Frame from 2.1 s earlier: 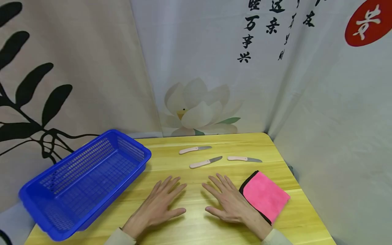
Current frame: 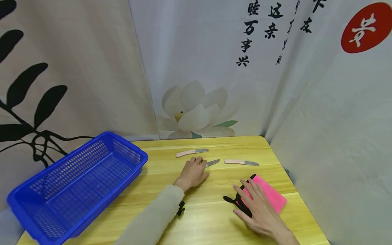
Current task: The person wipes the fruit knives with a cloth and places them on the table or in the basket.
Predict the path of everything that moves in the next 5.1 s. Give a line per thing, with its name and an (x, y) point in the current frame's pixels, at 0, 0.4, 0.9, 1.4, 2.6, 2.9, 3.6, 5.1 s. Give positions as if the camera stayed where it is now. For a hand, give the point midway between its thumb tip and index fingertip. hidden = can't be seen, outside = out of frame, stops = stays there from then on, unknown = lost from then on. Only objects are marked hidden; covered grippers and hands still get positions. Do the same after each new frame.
fruit knife with pale pink handle: (207, 164) (208, 165) (206, 169) (198, 174) (174, 185) (170, 186) (166, 187) (171, 195)
pink cloth with black trim: (263, 195) (263, 195) (259, 195) (255, 197) (254, 196) (256, 196) (253, 200) (195, 184)
left hand: (204, 168) (203, 167) (201, 170) (194, 173) (172, 186) (168, 188) (163, 188) (177, 188)
right hand: (230, 197) (235, 194) (240, 192) (242, 191) (240, 194) (242, 195) (242, 193) (184, 189)

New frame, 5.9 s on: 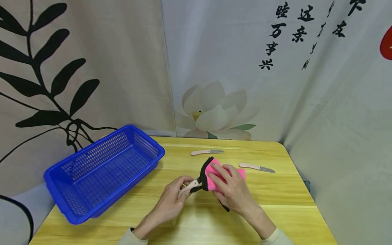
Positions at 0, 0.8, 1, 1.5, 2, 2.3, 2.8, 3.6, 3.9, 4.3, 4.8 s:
fruit knife with pale pink handle: (194, 184) (190, 182) (192, 181) (187, 189) (191, 186) (194, 185) (194, 184) (193, 183) (187, 188) (191, 186) (195, 184)
pink cloth with black trim: (219, 176) (228, 171) (221, 175) (211, 183) (213, 182) (216, 179) (223, 175) (218, 176) (210, 182) (213, 180) (222, 175)
right hand: (206, 181) (215, 173) (209, 179) (199, 190) (201, 187) (205, 184) (210, 179) (206, 181) (198, 189) (201, 186) (209, 179)

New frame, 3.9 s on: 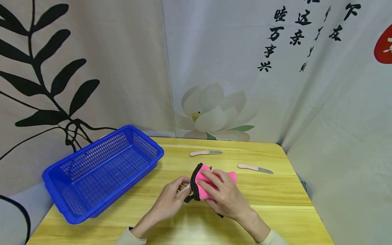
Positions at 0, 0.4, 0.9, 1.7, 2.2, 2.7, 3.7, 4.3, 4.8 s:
fruit knife with pale pink handle: (186, 188) (190, 186) (194, 184) (193, 183) (188, 189) (194, 185) (195, 186) (192, 184) (190, 183)
pink cloth with black trim: (209, 182) (212, 180) (221, 175) (225, 173) (210, 182) (216, 178) (230, 171) (238, 170) (233, 172)
right hand: (197, 189) (200, 186) (208, 179) (212, 177) (199, 189) (205, 184) (218, 174) (227, 171) (222, 175)

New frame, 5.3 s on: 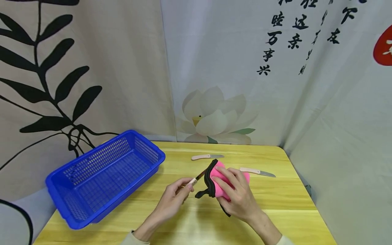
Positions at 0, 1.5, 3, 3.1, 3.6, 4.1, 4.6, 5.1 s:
pink cloth with black trim: (222, 180) (223, 173) (213, 182) (214, 182) (219, 178) (224, 176) (233, 168) (222, 175)
right hand: (211, 183) (211, 178) (200, 188) (201, 188) (206, 183) (212, 180) (221, 171) (210, 179)

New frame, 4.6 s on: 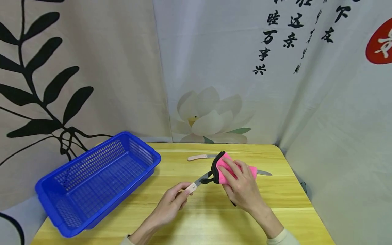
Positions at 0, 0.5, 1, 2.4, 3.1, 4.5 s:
pink cloth with black trim: (230, 169) (218, 178) (209, 184) (232, 167) (209, 184) (232, 167)
right hand: (218, 173) (207, 181) (196, 191) (219, 170) (197, 190) (219, 171)

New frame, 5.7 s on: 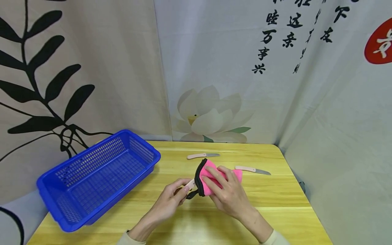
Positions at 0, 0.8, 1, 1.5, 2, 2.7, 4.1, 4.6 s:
fruit knife with pale pink handle: (190, 184) (187, 186) (182, 188) (141, 171) (114, 156) (105, 154) (106, 174) (106, 174)
pink cloth with black trim: (213, 178) (217, 173) (220, 171) (232, 172) (238, 176) (246, 180) (249, 183) (258, 187)
left hand: (189, 184) (183, 187) (177, 187) (137, 170) (110, 156) (103, 154) (119, 144) (159, 144)
right hand: (200, 183) (205, 177) (209, 175) (219, 174) (226, 177) (236, 180) (238, 182) (248, 185)

